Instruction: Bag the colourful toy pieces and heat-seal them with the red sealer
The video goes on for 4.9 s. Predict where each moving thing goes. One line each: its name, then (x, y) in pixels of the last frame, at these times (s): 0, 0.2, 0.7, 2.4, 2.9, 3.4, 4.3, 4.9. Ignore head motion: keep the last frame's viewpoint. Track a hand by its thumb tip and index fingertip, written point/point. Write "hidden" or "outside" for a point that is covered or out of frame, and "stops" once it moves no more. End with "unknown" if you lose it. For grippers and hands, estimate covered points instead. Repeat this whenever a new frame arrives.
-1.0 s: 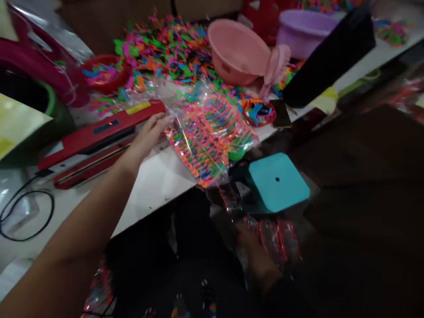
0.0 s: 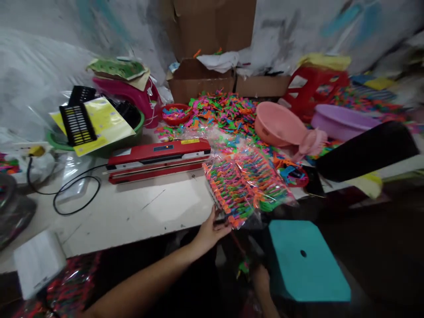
red heat sealer: (159, 160) (159, 160) (159, 160) (159, 160) (159, 160) (159, 160) (166, 156) (167, 156)
clear bag of toys with black tray: (244, 263) (259, 292) outside (101, 208) (142, 247) (170, 208) (163, 197) (163, 197)
left hand: (232, 229)/(216, 202) (231, 261)/(229, 233) unknown
right hand: (255, 261)/(249, 262) (278, 285)/(273, 292) unknown

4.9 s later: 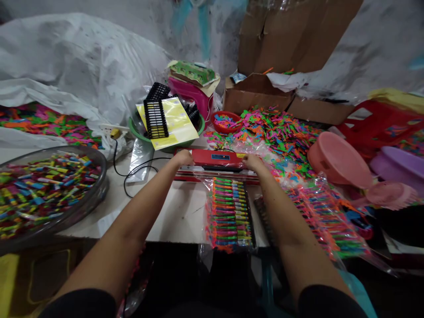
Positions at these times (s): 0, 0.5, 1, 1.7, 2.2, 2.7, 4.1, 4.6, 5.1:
clear bag of toys with black tray: (229, 213) (229, 213) (229, 213) (229, 213) (229, 213) (229, 213) (229, 216) (234, 224) hidden

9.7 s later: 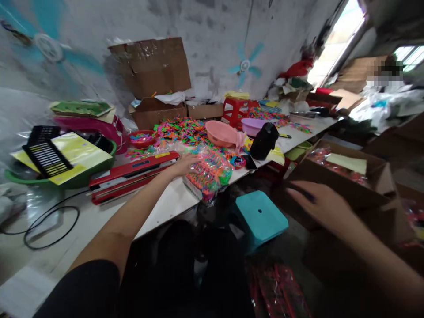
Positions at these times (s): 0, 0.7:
right hand: (281, 186)/(281, 180) (217, 157)/(220, 159)

